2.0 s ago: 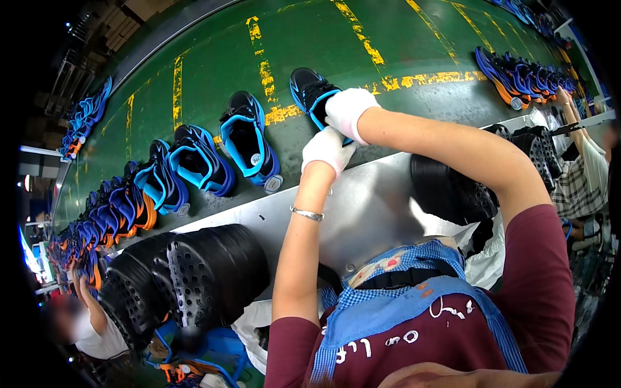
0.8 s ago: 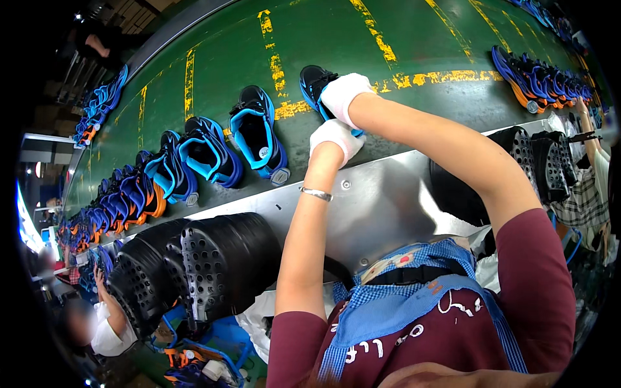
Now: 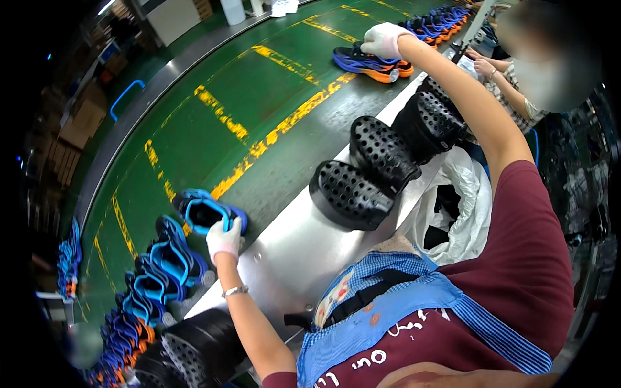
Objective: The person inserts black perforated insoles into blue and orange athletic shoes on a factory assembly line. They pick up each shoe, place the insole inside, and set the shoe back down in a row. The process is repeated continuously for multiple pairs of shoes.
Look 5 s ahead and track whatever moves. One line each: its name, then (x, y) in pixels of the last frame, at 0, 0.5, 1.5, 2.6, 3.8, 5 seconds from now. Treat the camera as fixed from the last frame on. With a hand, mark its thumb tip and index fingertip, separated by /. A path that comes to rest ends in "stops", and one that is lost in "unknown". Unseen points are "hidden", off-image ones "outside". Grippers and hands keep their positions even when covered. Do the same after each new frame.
blue and orange sneaker with tag: (365, 63) (365, 64) (309, 90) (266, 149) (266, 149) (255, 162)
blue and orange sneaker: (396, 64) (386, 64) (346, 83) (289, 124) stops
black perforated shoe insert: hidden hidden hidden (443, 112) (393, 114) (265, 156)
left hand: (239, 218)/(238, 227) (232, 226)/(227, 239) (235, 221)/(229, 233) (260, 180)/(246, 162) (337, 133)/(317, 120) (292, 180)/(284, 173)
right hand: (364, 48)/(371, 45) (386, 51)/(388, 48) (323, 73)/(324, 62) (464, 123)/(460, 107) (431, 133)/(398, 105) (278, 154)/(287, 140)

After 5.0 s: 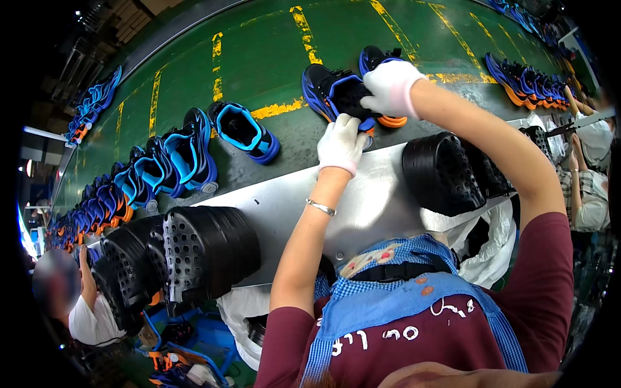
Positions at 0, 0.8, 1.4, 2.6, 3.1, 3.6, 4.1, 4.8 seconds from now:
blue and orange sneaker with tag: (335, 97) (325, 95) (329, 96) (317, 112) (323, 110) (332, 105) stops
black perforated shoe insert: hidden hidden hidden (546, 146) (545, 144) (550, 148) (482, 141) (431, 111)
left hand: (364, 135)/(358, 124) (370, 140)/(358, 136) (370, 139)/(356, 135) (318, 102)/(294, 101) (313, 119)/(295, 107) (309, 119)/(295, 103) (461, 145)/(426, 85) (407, 128)/(394, 105)
right hand: (369, 102)/(383, 94) (349, 106)/(344, 102) (353, 100)/(353, 97) (554, 168)/(558, 160) (544, 163)/(553, 155) (548, 169)/(558, 159) (502, 171)/(513, 143) (457, 135)/(465, 123)

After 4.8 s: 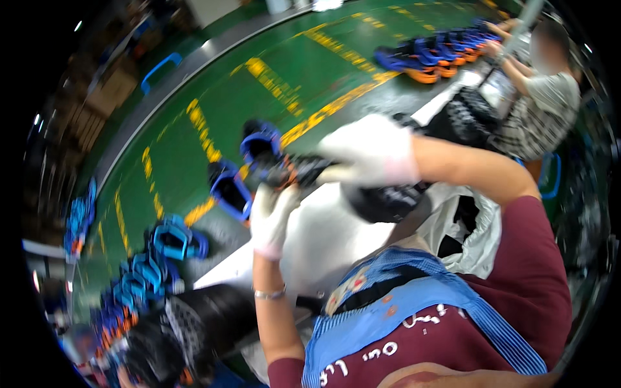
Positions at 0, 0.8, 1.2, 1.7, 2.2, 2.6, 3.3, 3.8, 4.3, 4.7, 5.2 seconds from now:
blue and orange sneaker: (264, 147) (266, 151) (263, 150) (261, 149) (265, 157) (258, 168) (257, 173) (256, 173) (260, 166) stops
blue and orange sneaker with tag: (408, 63) (408, 63) (408, 63) (408, 63) (408, 63) (408, 63) (407, 69) (368, 69) (311, 131) stops
blue and orange sneaker: (429, 55) (429, 55) (429, 55) (429, 55) (429, 55) (430, 58) (431, 64) (399, 75) (339, 116) (331, 115) (331, 115)
black perforated shoe insert: (293, 171) (277, 149) hidden hidden hidden hidden hidden hidden hidden hidden hidden
left hand: (292, 189)/(279, 170) (298, 169)/(294, 162) (309, 173)/(299, 176) (310, 171)/(298, 180) (296, 173)/(288, 178) (286, 181)/(278, 185) (283, 191)/(273, 192) (285, 185)/(275, 186) (289, 176)/(280, 183) (281, 176)/(267, 179) (319, 161)/(305, 141)
right hand: (330, 178)/(341, 157) (276, 146)/(293, 135) (284, 162)/(286, 158) (277, 159)/(273, 155) (305, 142)/(308, 137) (412, 62)/(415, 61) (426, 59)/(432, 58) (382, 60)/(385, 59) (325, 107)/(328, 105) (454, 85)/(450, 81) (495, 128)/(494, 115)

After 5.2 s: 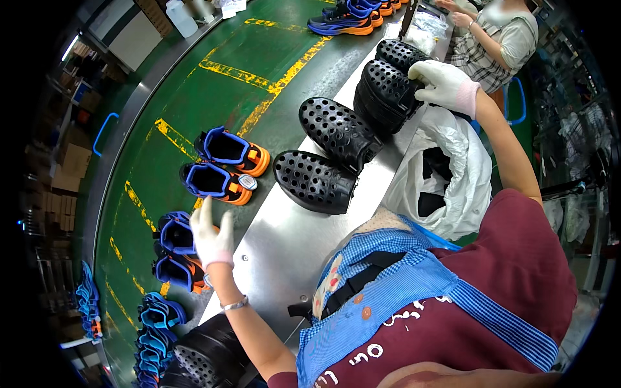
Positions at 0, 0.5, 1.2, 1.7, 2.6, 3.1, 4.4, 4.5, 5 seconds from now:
blue and orange sneaker with tag: (215, 182) (215, 182) (215, 182) (215, 182) (202, 190) (204, 188) (207, 202) stops
black perforated shoe insert: (390, 82) (399, 67) (223, 224) (222, 225) (206, 186) hidden hidden hidden hidden
black perforated shoe insert: (401, 52) (401, 52) (401, 52) (401, 52) (401, 52) (401, 52) (412, 44) (412, 45) (417, 39)
left hand: (227, 216)/(208, 200) (235, 203)/(217, 191) (195, 227)/(204, 203) (194, 228)/(195, 213) (245, 197)/(229, 189) (251, 191)/(248, 200) (226, 219)/(209, 206) (225, 218)/(207, 204) (233, 208)/(219, 195)
right hand: (420, 93)/(414, 77) (428, 86)/(427, 68) (267, 228)/(248, 197) (257, 224)/(260, 198) (216, 181)/(218, 171) (213, 189)/(211, 187) (430, 60)/(430, 44) (430, 59)/(430, 44) (438, 55)/(438, 38)

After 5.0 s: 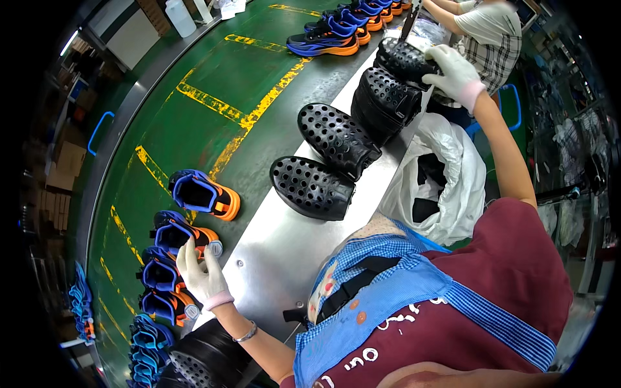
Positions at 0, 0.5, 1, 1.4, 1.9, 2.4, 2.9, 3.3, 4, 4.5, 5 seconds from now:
blue and orange sneaker: (204, 194) (204, 194) (204, 194) (192, 197) (200, 202) (202, 203) (210, 201) (210, 205) (210, 208) (210, 206) (202, 210)
blue and orange sneaker with tag: (322, 40) (322, 40) (322, 40) (322, 40) (322, 40) (322, 40) (322, 40) (322, 40) (316, 49) (240, 112) (216, 154)
blue and orange sneaker: (345, 27) (345, 27) (345, 27) (345, 27) (345, 27) (345, 27) (345, 27) (345, 31) (343, 38) (279, 99) (259, 110)
black perforated shoe insert: (405, 58) (246, 228) (238, 214) (216, 184) hidden hidden hidden hidden hidden hidden hidden
left hand: (205, 250)/(191, 238) (233, 246)/(224, 203) (217, 229)/(224, 209) (222, 206)/(208, 202) (244, 201)/(235, 200) (253, 201)/(248, 208) (244, 204)/(239, 212) (242, 210)/(238, 220) (241, 212)/(235, 224) (243, 206)/(239, 216) (229, 210)/(217, 214)
right hand: (428, 77)/(429, 56) (289, 232)/(266, 210) (257, 223)/(254, 203) (222, 180)/(237, 161) (209, 200)/(215, 189) (199, 209)/(205, 204) (225, 162)/(229, 151) (329, 41)/(333, 37) (346, 53)/(349, 48) (263, 116)/(271, 107) (341, 75)/(336, 69)

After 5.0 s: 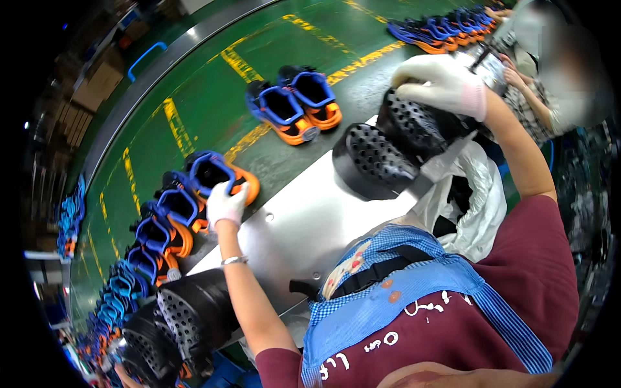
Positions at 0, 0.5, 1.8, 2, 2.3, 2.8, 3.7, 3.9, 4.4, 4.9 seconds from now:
blue and orange sneaker: (219, 177) (207, 184) stops
black perforated shoe insert: hidden (463, 101) (371, 117) (328, 152) (309, 159) (331, 155) (345, 147) (335, 145) (341, 130) (316, 174)
small stack of black perforated shoe inserts: hidden (465, 100) (373, 114) (328, 149) (310, 156) (334, 151) (427, 100) (482, 88) (467, 96) (467, 96)
left hand: (246, 184)/(233, 184) (287, 149)/(276, 122) (312, 123)/(314, 103) (268, 133)/(311, 108) (252, 150)/(282, 124) (286, 148)/(309, 126) (327, 133)/(322, 113) (314, 134)/(314, 112) (320, 132)/(316, 104) (272, 167)/(289, 137)
right hand: (406, 91)/(403, 83) (491, 114)/(489, 99) (426, 146)/(425, 113) (384, 171)/(377, 139) (358, 173)/(351, 143) (376, 171)/(373, 143) (453, 131)/(456, 108) (497, 107)/(499, 92) (472, 104)/(468, 85) (357, 184)/(331, 148)

